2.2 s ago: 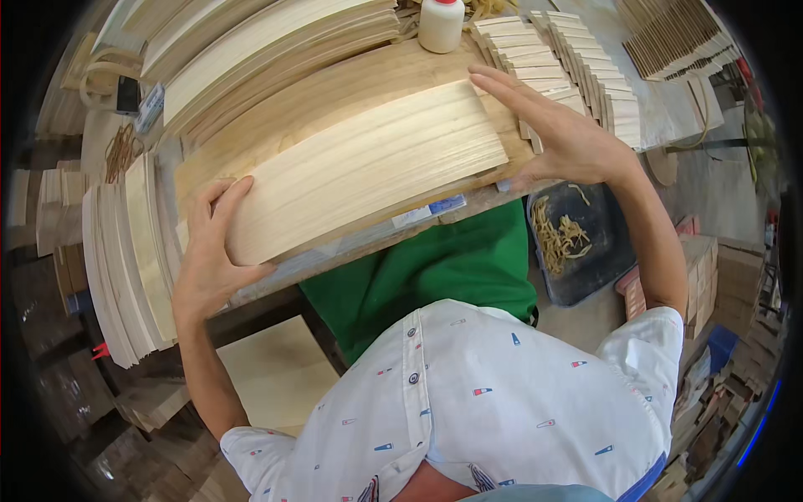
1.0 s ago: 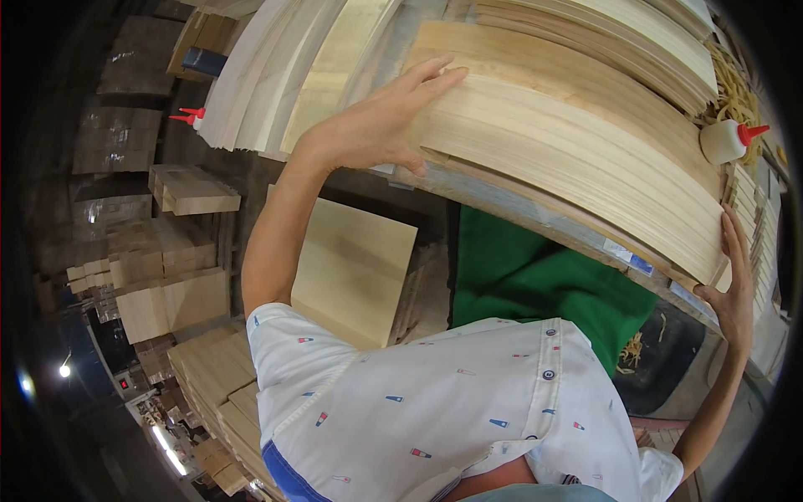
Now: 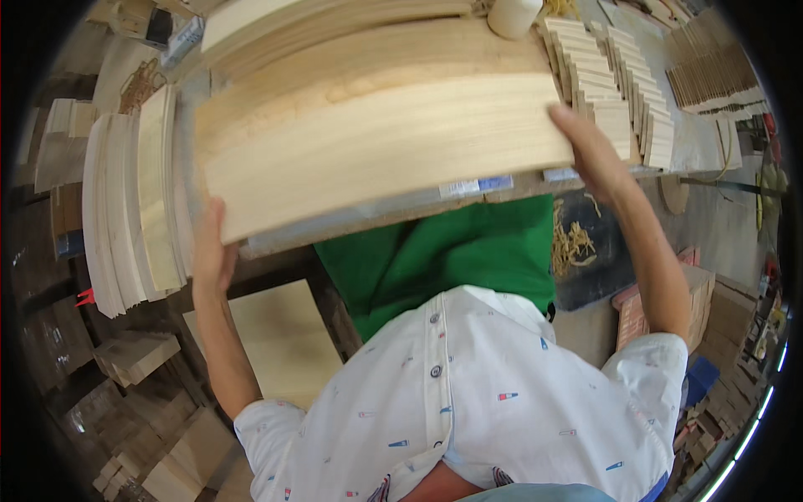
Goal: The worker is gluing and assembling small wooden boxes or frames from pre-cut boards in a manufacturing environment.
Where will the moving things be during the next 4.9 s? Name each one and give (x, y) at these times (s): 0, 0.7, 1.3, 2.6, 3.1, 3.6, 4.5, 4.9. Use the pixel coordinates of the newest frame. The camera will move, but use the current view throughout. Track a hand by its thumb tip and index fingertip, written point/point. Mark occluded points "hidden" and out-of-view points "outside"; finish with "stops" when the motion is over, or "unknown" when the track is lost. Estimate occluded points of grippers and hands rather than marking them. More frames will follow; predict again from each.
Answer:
long wooden box: (386, 148) (394, 115) (389, 142) (408, 105) stops
grooved wooden side board: (385, 149) (409, 154) (402, 176) (349, 179) (349, 179) (349, 179) (427, 234) (437, 239)
yellow rubber band: hidden hidden hidden (494, 109) (374, 120) (394, 142) (597, 215) hidden
left hand: (214, 206)/(231, 198) (267, 200)/(218, 128) (265, 217)/(200, 152) (402, 109)/(431, 51) (208, 194)/(197, 159) (229, 174)/(224, 135) (306, 267)/(295, 258) (285, 278)/(276, 259)
right hand: (555, 108)/(534, 117) (549, 141)/(549, 49) (590, 34)/(583, 9) (605, 89)/(574, 58) (599, 79)/(587, 55) (597, 73)/(585, 44) (579, 227)/(570, 217) (569, 213)/(562, 202)

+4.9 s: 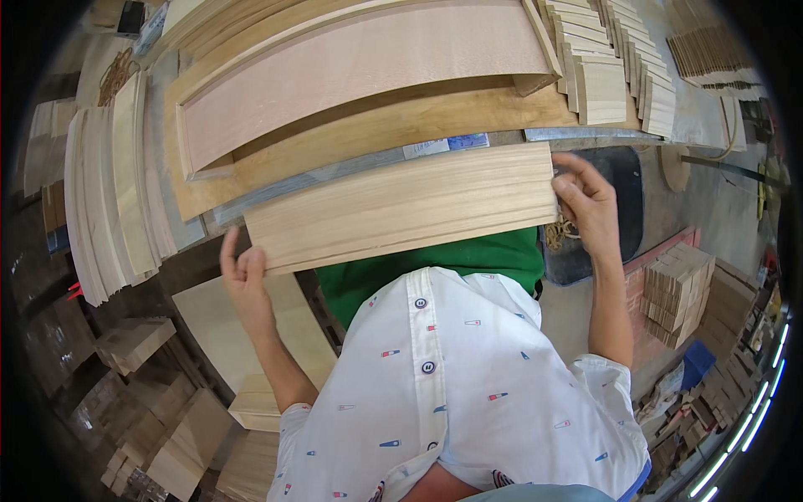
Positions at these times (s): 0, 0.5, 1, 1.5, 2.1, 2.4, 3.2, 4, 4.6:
long wooden box: (364, 60) (364, 60) (364, 60) (364, 60) (349, 70) (349, 70) (358, 70) stops
grooved wooden side board: (401, 205) (370, 147) (370, 126) (369, 123) (362, 121) (360, 119) (367, 120) (367, 120) (365, 112)
yellow rubber band: hidden hidden hidden hidden hidden hidden (556, 165) (330, 87) (326, 43)
left hand: (253, 253)/(245, 234) (200, 226)/(206, 212) (209, 200)/(209, 199) (210, 194)/(204, 195) (239, 186)/(193, 152) (235, 181)/(201, 157) (373, 265)/(346, 244) (187, 177)/(174, 142) (183, 125)/(192, 101)
right hand: (557, 177)/(549, 166) (551, 115)/(544, 107) (543, 100)/(541, 100) (547, 95)/(545, 95) (538, 106)/(544, 100) (538, 103)/(543, 97) (559, 203)/(541, 205) (576, 37)/(562, 12) (560, 12)/(544, 3)

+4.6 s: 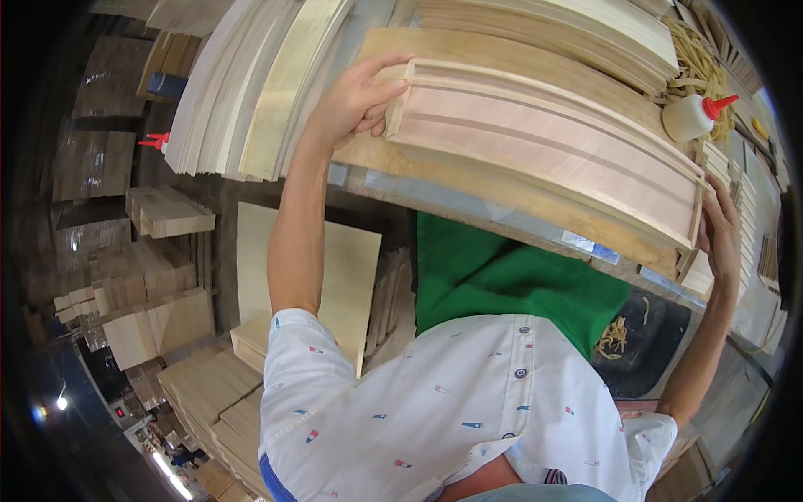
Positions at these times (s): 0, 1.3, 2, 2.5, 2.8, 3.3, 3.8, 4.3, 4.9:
long wooden box: (558, 138) (544, 117) (554, 112) (551, 141) (570, 153) (548, 221) (571, 162) (565, 169) (578, 164)
grooved wooden side board: (546, 179) (522, 162) (537, 154) (541, 182) (549, 193) (560, 159) (570, 123) (562, 134) (570, 126)
left hand: (402, 82)/(412, 64) (456, 89)/(437, 47) (451, 119)/(439, 61) (404, 157)/(391, 62) (375, 102)/(391, 70) (335, 165)/(353, 135) (405, 171)/(392, 58) (399, 115)/(390, 80) (363, 91)/(364, 68)
right hand: (710, 191)/(702, 174) (654, 138)/(657, 114) (658, 158)/(671, 124) (672, 234)/(697, 155) (707, 211)/(689, 201) (697, 263)/(668, 243) (668, 261)/(706, 169) (685, 207)/(693, 172) (723, 120)/(731, 116)

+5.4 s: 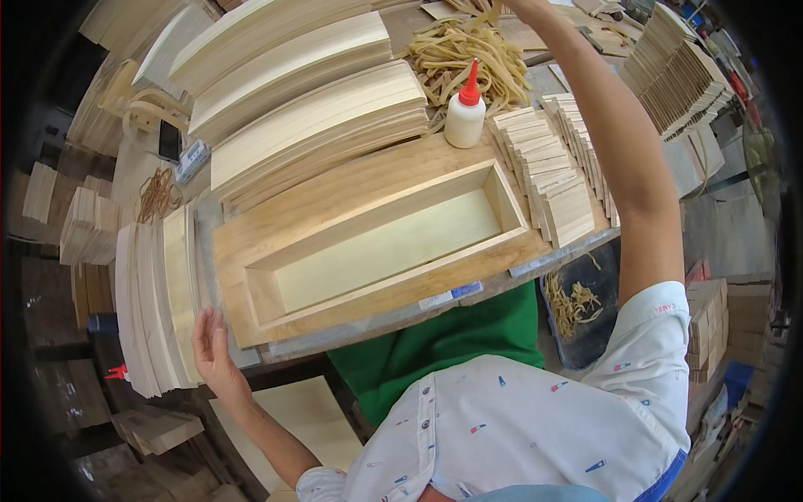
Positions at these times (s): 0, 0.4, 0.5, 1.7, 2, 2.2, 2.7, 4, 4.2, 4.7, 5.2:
grooved wooden side board: (374, 216) (374, 216) (374, 216) (374, 216) (374, 216) (366, 214) (362, 217) (376, 223) (383, 217) (391, 216) (368, 215)
yellow rubber band: (492, 15) (445, 151) (399, 189) (352, 208) (351, 203) hidden hidden hidden hidden hidden hidden
left hand: (216, 329)/(202, 310) (383, 183)/(337, 95) (438, 204)/(412, 120) (246, 274)/(248, 256) (239, 258)/(248, 258) (242, 261)/(253, 254) (289, 329)/(257, 247) (286, 317)/(237, 256) (256, 302)/(241, 273) (255, 301)/(243, 273) (249, 327)/(255, 295)
right hand: outside (402, 81)/(383, 71) (403, 180)/(379, 142) (518, 150)/(506, 149) (510, 148)/(501, 154) (511, 149)/(500, 150) (509, 237)/(466, 158) (509, 207)/(503, 136) (531, 169)/(518, 156) (506, 166)/(504, 168) (511, 148)/(500, 143)

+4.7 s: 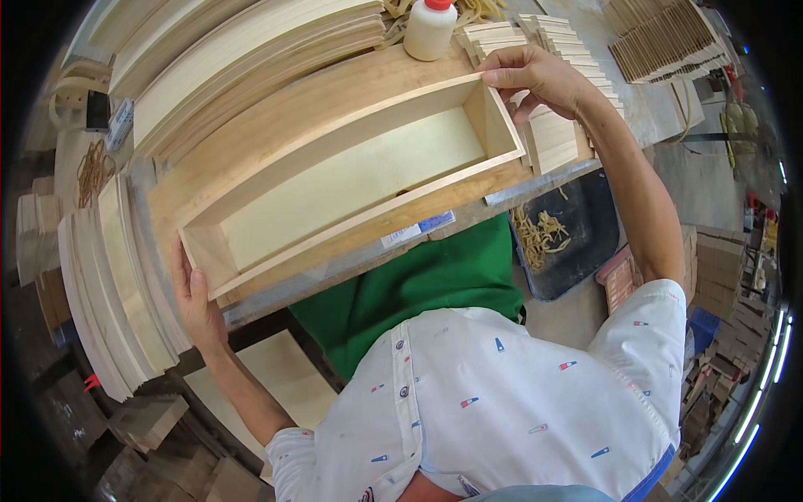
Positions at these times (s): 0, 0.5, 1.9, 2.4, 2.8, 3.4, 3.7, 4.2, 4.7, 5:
long wooden box: (354, 182) (315, 198) (325, 182) (272, 216) (272, 477) (312, 494) (311, 494) (313, 494) outside outside
grooved wooden side board: (341, 141) (306, 152) (300, 144) (232, 205) (244, 404) (311, 473) (311, 472) (313, 470) hidden hidden
left hand: (194, 266)/(179, 234) (193, 298)/(196, 257) (214, 215)/(198, 212) (351, 316)/(292, 305) (281, 439)/(276, 432) (325, 493)/(323, 493) (324, 494)/(322, 493) (325, 494)/(323, 493) (236, 441)/(242, 440) (135, 190)/(119, 184)
right hand: (484, 79)/(479, 83) (489, 60)/(475, 55) (234, 114)/(243, 96) (323, 109)/(314, 109) (273, 434)/(248, 437) (315, 323)/(303, 314) (319, 321)/(307, 313) (331, 322)/(318, 316) (348, 270)/(353, 266) (383, 16)/(384, 8)

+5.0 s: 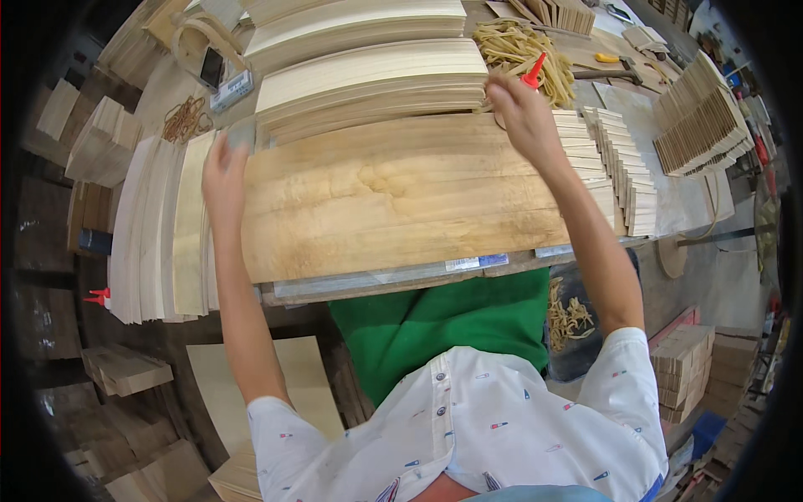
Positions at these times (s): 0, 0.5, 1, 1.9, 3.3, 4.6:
pale wooden board: (370, 63) (367, 63) (402, 187) (423, 240) (358, 243) (376, 239)
pale wooden board: hidden (368, 76) (404, 156) (398, 181) stops
white glue bottle with red nozzle: (529, 88) (529, 88) (529, 88) (529, 88) (486, 199) (364, 107)
left hand: (243, 145)/(225, 135) (279, 99)/(256, 96) (313, 224)/(287, 205) (320, 290)/(297, 224) (483, 232)/(462, 169) (360, 284)/(349, 212)
right hand: (491, 87)/(491, 80) (469, 63)/(479, 62) (512, 198)/(524, 173) (520, 259)/(526, 193) (486, 221)/(470, 136) (326, 126)/(333, 101)

